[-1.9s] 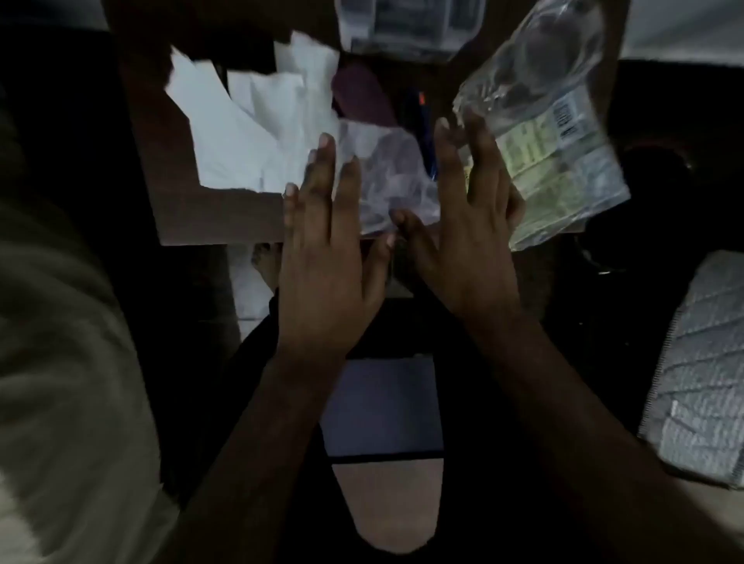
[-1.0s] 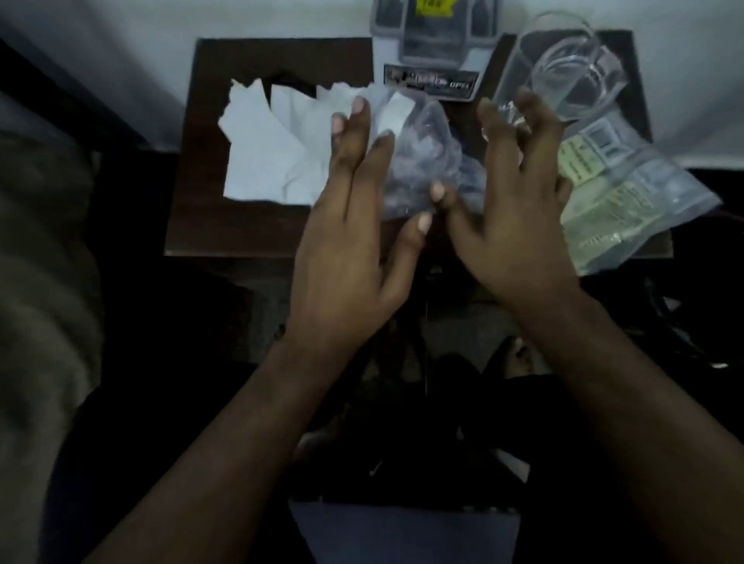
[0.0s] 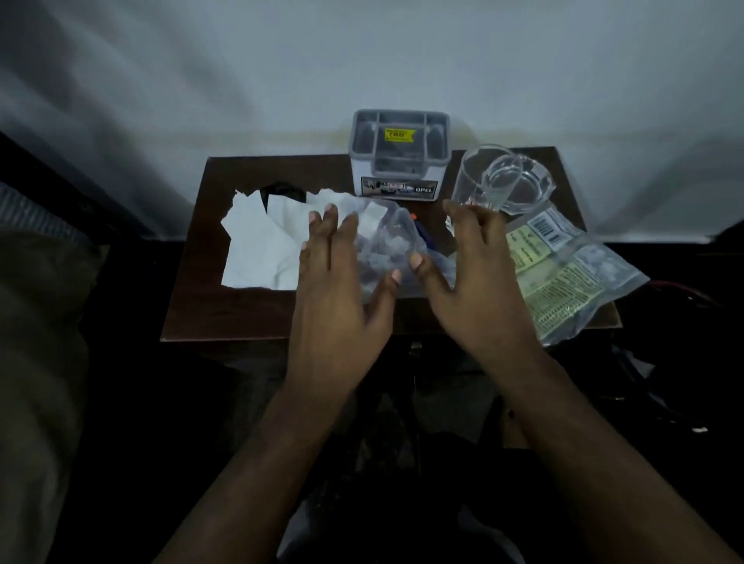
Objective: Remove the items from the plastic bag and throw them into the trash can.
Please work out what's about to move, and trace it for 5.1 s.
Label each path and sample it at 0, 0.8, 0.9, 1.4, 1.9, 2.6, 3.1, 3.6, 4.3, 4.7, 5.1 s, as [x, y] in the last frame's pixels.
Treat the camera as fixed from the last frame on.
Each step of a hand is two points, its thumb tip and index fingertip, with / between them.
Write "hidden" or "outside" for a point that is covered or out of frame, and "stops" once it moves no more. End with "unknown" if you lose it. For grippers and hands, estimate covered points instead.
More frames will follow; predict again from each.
clear plastic bag: [389, 242] [377, 251] [379, 252] [392, 275] [421, 279] [504, 317] [558, 360] [649, 382] [638, 297] [646, 316] [663, 328]
yellow-labelled plastic packet: [566, 273] [566, 273] [566, 273] [566, 273] [505, 290] [557, 284] [624, 289] [738, 351] [715, 338] [704, 348] hidden
left hand: [391, 270]/[351, 217] [352, 264]/[315, 229] [363, 267]/[325, 231] [430, 320]/[400, 222] [437, 297]/[419, 277] [618, 351]/[572, 258] [630, 323]/[622, 322] outside [715, 304]/[696, 253] [725, 311]/[728, 268] outside/[711, 273]
right hand: [416, 252]/[445, 206] [393, 277]/[411, 208] [389, 290]/[419, 199] [411, 262]/[401, 254] [520, 336]/[544, 257] [574, 322]/[579, 311] [685, 324]/[675, 281] outside outside [742, 319]/[743, 298] [713, 342]/[739, 292]

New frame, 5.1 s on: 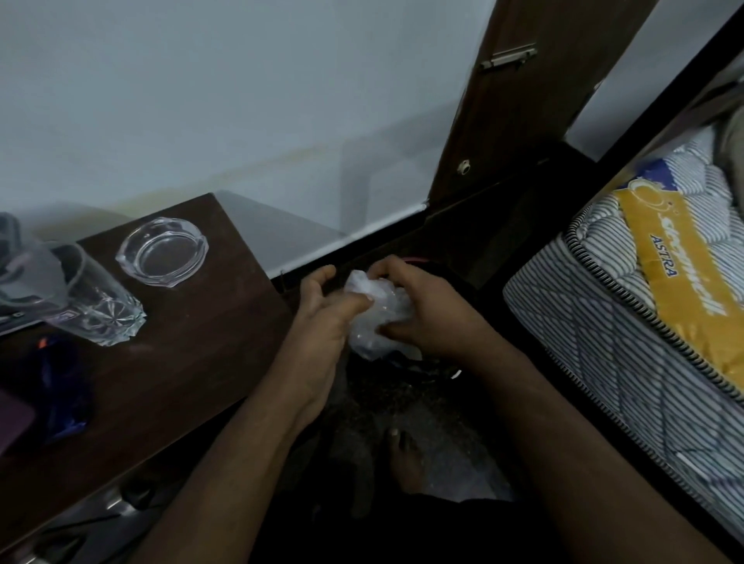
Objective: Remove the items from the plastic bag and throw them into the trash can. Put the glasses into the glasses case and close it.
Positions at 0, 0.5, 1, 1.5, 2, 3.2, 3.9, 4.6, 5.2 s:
clear plastic bag: [378, 314] [404, 313] [384, 285] stops
maroon glasses case: [12, 419] [12, 419] [12, 419] [12, 419] [12, 419] outside outside outside outside
blue glasses with orange accent: [60, 387] [60, 387] [60, 387] [60, 387] [60, 387] hidden hidden [37, 362] outside
left hand: [368, 298]/[344, 269] [392, 316]/[379, 285] [362, 312]/[347, 280] [185, 352]/[165, 313] outside outside outside outside outside
right hand: [374, 328]/[368, 278] [426, 333]/[428, 296] [382, 302]/[384, 283] [218, 326]/[211, 295] outside outside outside outside/[12, 393] outside

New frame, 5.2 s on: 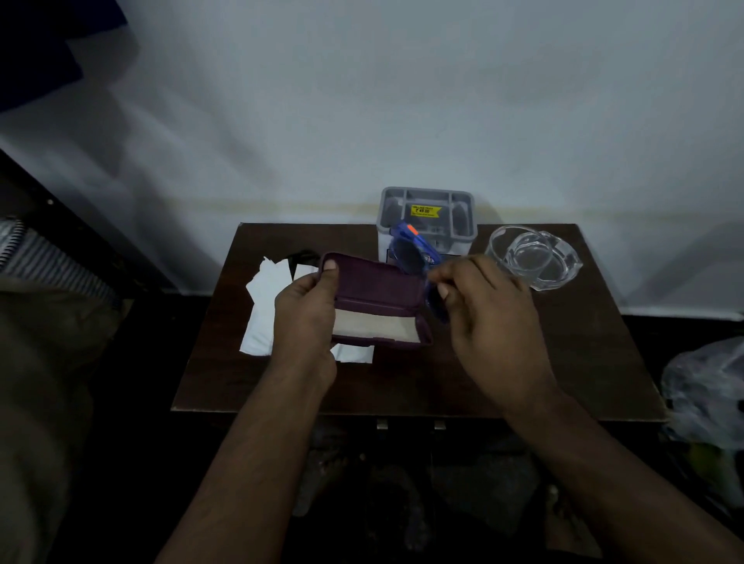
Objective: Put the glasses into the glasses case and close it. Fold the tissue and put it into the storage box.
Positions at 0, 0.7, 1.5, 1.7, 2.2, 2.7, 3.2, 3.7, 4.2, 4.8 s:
maroon glasses case: [374, 302] [386, 286] [393, 303] [394, 301] [409, 302] [414, 307] [437, 325] [426, 312] [441, 332] [441, 332]
blue glasses with orange accent: [418, 258] [367, 321] [388, 309] hidden hidden hidden hidden hidden hidden hidden
white tissue: [263, 306] [263, 306] [263, 306] [263, 306] [263, 306] [263, 306] [263, 306] [263, 306] [263, 306] [273, 294]
left hand: [335, 259]/[350, 273] [351, 266]/[367, 269] [339, 243]/[377, 267] [371, 254]/[381, 269] [397, 289]/[385, 272] [400, 288]/[375, 279] [431, 304]/[439, 296] [396, 299]/[408, 278] [299, 310]/[299, 282] [307, 342]/[294, 321]
right hand: [450, 288]/[434, 277] [407, 318]/[390, 296] [407, 317]/[430, 251] [410, 321]/[422, 277] [433, 325]/[433, 292] [430, 347]/[435, 300] [416, 360]/[453, 309] [419, 313]/[431, 290] [344, 327]/[345, 299] [301, 343]/[307, 298]

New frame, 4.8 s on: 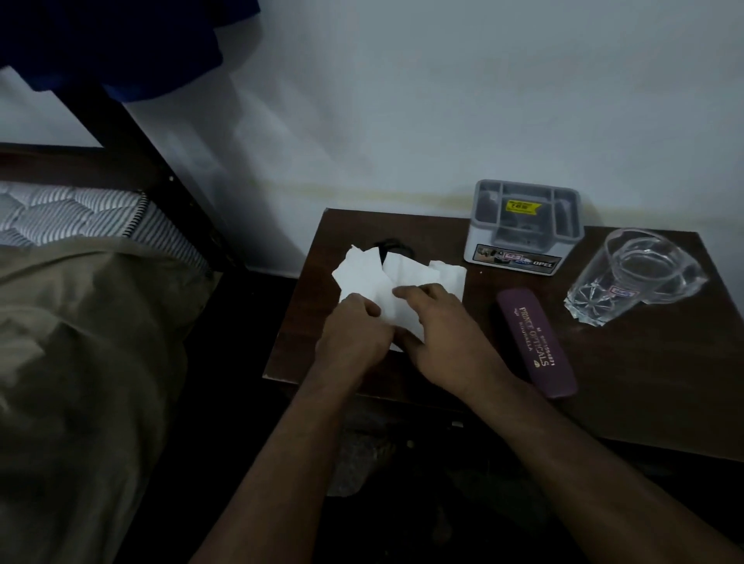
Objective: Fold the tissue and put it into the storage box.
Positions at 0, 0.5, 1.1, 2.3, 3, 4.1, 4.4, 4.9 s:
white tissue: [363, 279] [382, 306] [384, 272] [363, 302] [370, 286] [342, 291] [355, 309] [362, 312]
white tissue: hidden [409, 277] [409, 277] [429, 276] [411, 298] hidden hidden hidden
white tissue: [409, 277] [409, 277] [409, 277] [409, 277] [409, 277] [406, 311] [412, 311] [432, 329]
left hand: [394, 329]/[381, 308] [374, 315]/[354, 291] [375, 251]/[351, 253] [338, 250]/[354, 272] [349, 256]/[371, 272] [330, 254]/[317, 256] [347, 261]/[335, 262] [354, 262]/[347, 265]
right hand: [390, 330]/[396, 286] [407, 309]/[408, 280] [407, 295]/[411, 278] [445, 261]/[444, 253] [426, 316]/[404, 286] [413, 309]/[415, 281] [408, 348]/[406, 317] [450, 320]/[448, 307]

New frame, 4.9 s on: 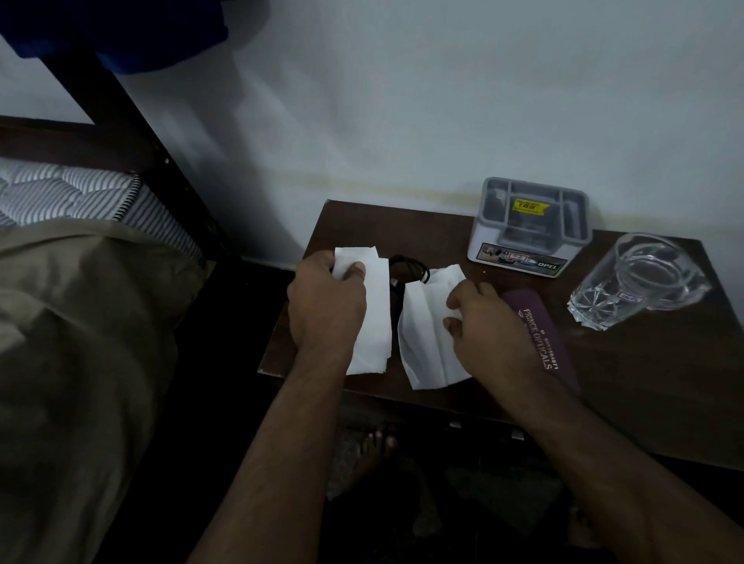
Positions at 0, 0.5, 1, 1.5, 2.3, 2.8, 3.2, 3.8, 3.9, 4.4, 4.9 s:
white tissue: [370, 309] [379, 308] [399, 313] [442, 311] [395, 302] [398, 322] [406, 315] [428, 304] [431, 305] [468, 288] [528, 236]
white tissue: [432, 328] [451, 302] [442, 305] [477, 315] [411, 305] [416, 326] [423, 318] hidden hidden hidden hidden
white tissue: hidden hidden hidden hidden [454, 299] [447, 313] [473, 264] [441, 299] [444, 301] hidden hidden
left hand: [356, 257]/[349, 259] [361, 254]/[352, 256] [398, 262]/[403, 261] [439, 239]/[446, 258] [361, 236]/[362, 255] [379, 258]/[384, 274] [377, 255]/[386, 271] [416, 226]/[424, 261] [439, 255]/[432, 258] [467, 201]/[476, 233] [459, 170]/[489, 196]
right hand: [451, 319]/[450, 306] [465, 278]/[478, 245] [439, 283]/[460, 238] [441, 302]/[480, 248] [437, 344]/[437, 325] [453, 328]/[462, 283] [480, 265]/[494, 228] [437, 312]/[450, 257] [436, 311]/[458, 252] [457, 272]/[460, 242] [542, 207]/[554, 193]

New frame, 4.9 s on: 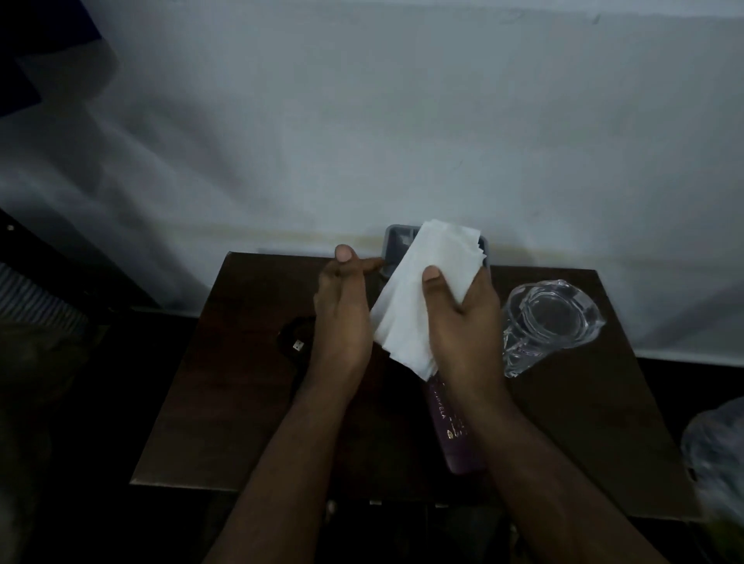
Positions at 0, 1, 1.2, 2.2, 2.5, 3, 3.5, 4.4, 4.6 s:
white tissue: [424, 297] [442, 240] [430, 250] [406, 245] [426, 235] [427, 234] [401, 240] [386, 249] [390, 250]
left hand: [334, 241]/[382, 255] [369, 257]/[365, 259] [397, 278]/[382, 241] [350, 243]/[354, 231] [308, 228]/[377, 242] [336, 226]/[382, 244] [376, 273]/[387, 261] [366, 253]/[365, 244] [382, 255]/[365, 244]
right hand: [433, 267]/[446, 250] [439, 238]/[452, 222] [427, 252]/[437, 232] [416, 262]/[414, 241] [407, 234]/[417, 235] [398, 249]/[414, 246] [386, 269]/[409, 228] [393, 251]/[402, 233] [409, 231]/[418, 212]

